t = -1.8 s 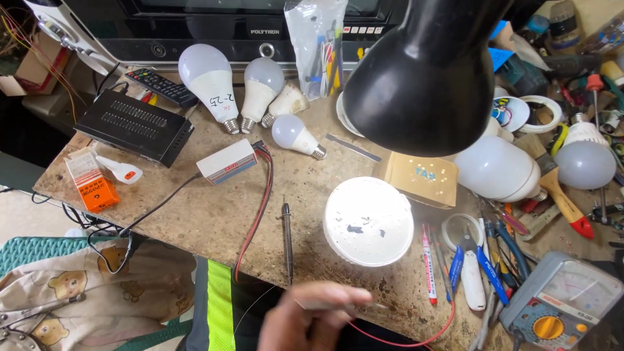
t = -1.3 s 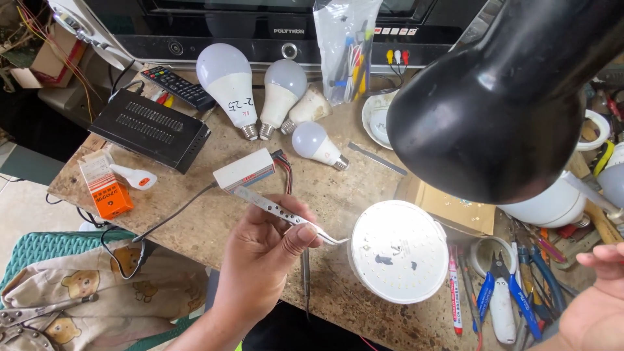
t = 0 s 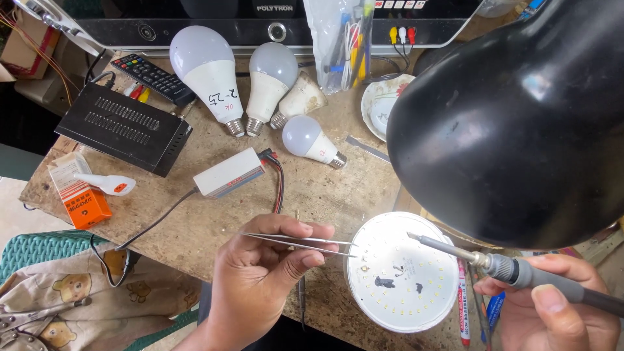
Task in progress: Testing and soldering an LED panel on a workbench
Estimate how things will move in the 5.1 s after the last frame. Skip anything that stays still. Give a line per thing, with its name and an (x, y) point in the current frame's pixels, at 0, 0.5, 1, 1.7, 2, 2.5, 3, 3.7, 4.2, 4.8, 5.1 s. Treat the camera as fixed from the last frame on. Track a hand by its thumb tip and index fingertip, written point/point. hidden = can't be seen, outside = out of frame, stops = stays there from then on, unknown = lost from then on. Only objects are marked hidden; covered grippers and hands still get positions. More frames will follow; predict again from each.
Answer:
metal tweezers: (300, 243) (310, 250) (311, 248) (312, 249) (311, 247) (311, 219) (310, 214) (308, 250) (307, 247) (307, 243) (308, 241)
grey soldering iron: (512, 271) (507, 274) (506, 273) (505, 275) (506, 278) (504, 298) (501, 296) (482, 305) (478, 302) stops
left hand: (320, 257)/(304, 238) (325, 257)/(308, 246) (329, 255)/(310, 244) (329, 255)/(310, 246) (324, 252)/(305, 244) (321, 223)/(314, 216) (320, 218)/(314, 211) (327, 255)/(311, 248) (332, 253)/(316, 246) (332, 250)/(316, 241) (331, 248)/(314, 241)
right hand: (543, 296)/(534, 267) (535, 297)/(526, 269) (533, 297)/(529, 270) (535, 300)/(535, 271) (542, 305)/(540, 274) (534, 310)/(535, 291) (533, 315)/(533, 291) (505, 310)/(501, 294) (498, 309)/(494, 289) (499, 310)/(493, 294) (494, 311)/(486, 290)

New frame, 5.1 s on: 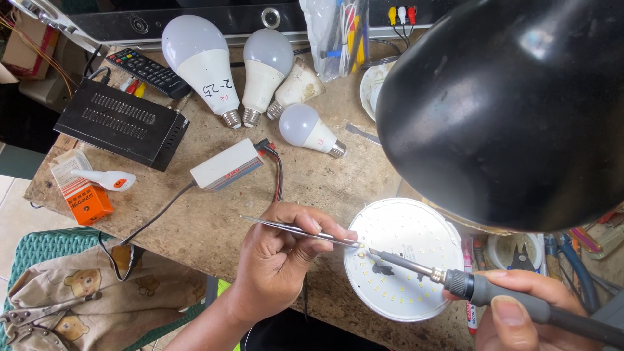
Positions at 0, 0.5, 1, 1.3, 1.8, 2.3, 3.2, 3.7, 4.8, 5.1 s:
right hand: (501, 300)/(493, 278) (494, 293)/(490, 275) (491, 292)/(484, 276) (491, 293)/(484, 279) (491, 293)/(484, 278) (491, 294)/(485, 277) stops

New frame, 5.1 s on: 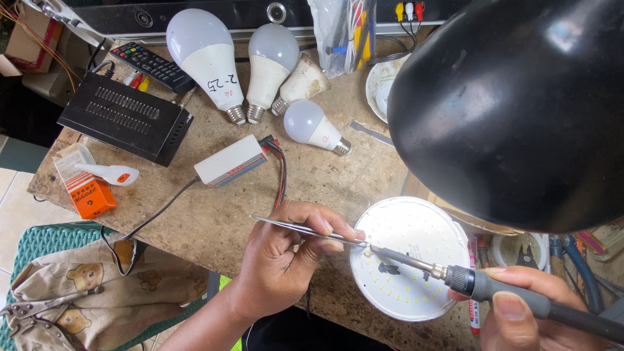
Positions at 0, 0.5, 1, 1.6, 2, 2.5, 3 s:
metal tweezers: (309, 231) (308, 230) (309, 231) (302, 227) (319, 179) (314, 241) (322, 289)
grey soldering iron: (484, 286) (487, 287) (500, 284) (518, 278) (521, 293) (541, 264) (526, 242)
round white LED panel: (409, 258) (409, 258) (409, 258) (409, 258) (409, 258) (432, 255) (433, 266)
left hand: (335, 236)/(322, 229) (335, 236)/(322, 228) (335, 236)/(322, 229) (327, 235)/(312, 222) (330, 191)/(325, 180) (330, 254)/(321, 243) (336, 299)/(327, 287)
right hand: (502, 294)/(497, 277) (509, 293)/(503, 275) (534, 298)/(527, 276) (569, 316)/(561, 281) outside/(496, 314) (455, 340)/(522, 284) (447, 347)/(515, 247)

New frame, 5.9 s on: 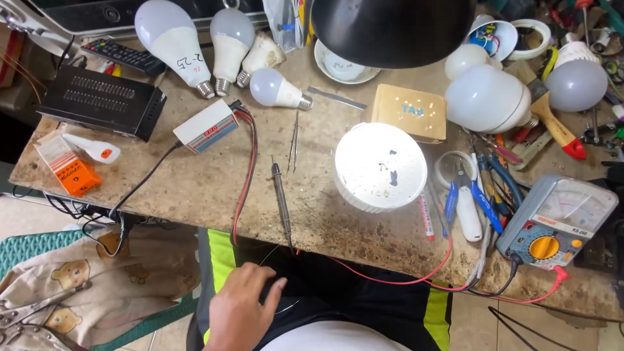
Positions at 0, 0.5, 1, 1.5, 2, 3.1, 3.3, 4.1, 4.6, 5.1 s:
grey soldering iron: hidden (583, 258) (536, 235) (548, 250) (491, 277) (473, 309) (469, 308) (471, 309) (478, 310) (474, 307)
thin solder wire: (268, 256) (256, 269) (340, 286) (334, 175) (366, 198) stops
left hand: (287, 285)/(277, 278) (284, 318)/(281, 305) (304, 291)/(305, 274) (297, 173)/(304, 169) (354, 187)/(349, 181) (351, 198)/(346, 193) stops

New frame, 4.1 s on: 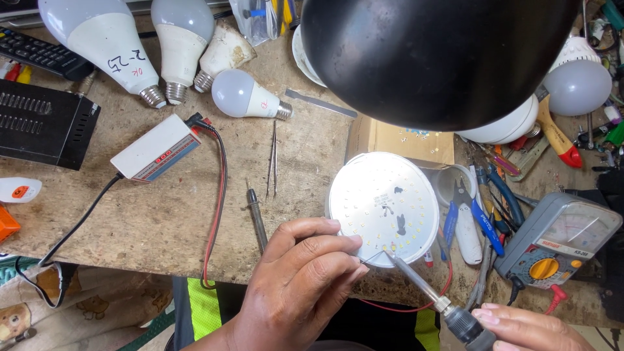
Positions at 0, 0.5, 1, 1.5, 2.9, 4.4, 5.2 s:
grey soldering iron: (468, 329) (474, 328) (470, 326) (470, 326) outside outside hidden
thin solder wire: (371, 257) (371, 257) (372, 257) (373, 259) hidden outside hidden
black multimeter probe: (259, 227) (259, 227) (259, 227) (259, 227) (259, 227) (254, 246) (299, 286)
red multimeter probe: (443, 242) (443, 242) (443, 242) (443, 242) (443, 242) (441, 236) (532, 161)
left hand: (361, 273)/(355, 264) (358, 272)/(352, 264) (360, 273)/(355, 265) (361, 273)/(357, 265) (358, 302)/(340, 304) (252, 244)/(228, 224) (350, 293)/(287, 269)
right hand: outside/(481, 314) outside/(487, 314) outside/(481, 311) (505, 349)/(480, 309) outside (438, 246)/(443, 222) (494, 215)/(503, 196)

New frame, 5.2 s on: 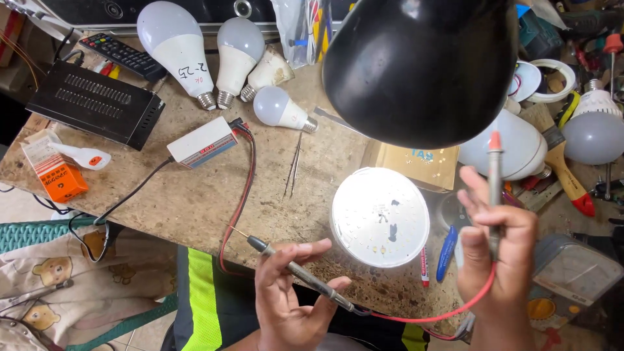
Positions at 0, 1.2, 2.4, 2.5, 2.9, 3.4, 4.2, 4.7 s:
round white LED panel: (380, 216) (367, 229) (370, 220) stops
black multimeter probe: (298, 272) (251, 225) (272, 242) (272, 241) (271, 241) (274, 241) (281, 238) (283, 236)
red multimeter probe: (494, 190) (425, 229) (400, 224) (398, 223) (394, 223) stops
left hand: (340, 283)/(291, 250) (271, 208)/(273, 182) (301, 209)/(311, 200) (301, 209)/(309, 199) (299, 208)/(307, 199) (302, 210)/(312, 199) (307, 211)/(314, 196) (310, 211)/(315, 195)
right hand: (469, 235)/(482, 221) (424, 225)/(427, 208) (384, 225)/(381, 217) (382, 225)/(380, 217) stops

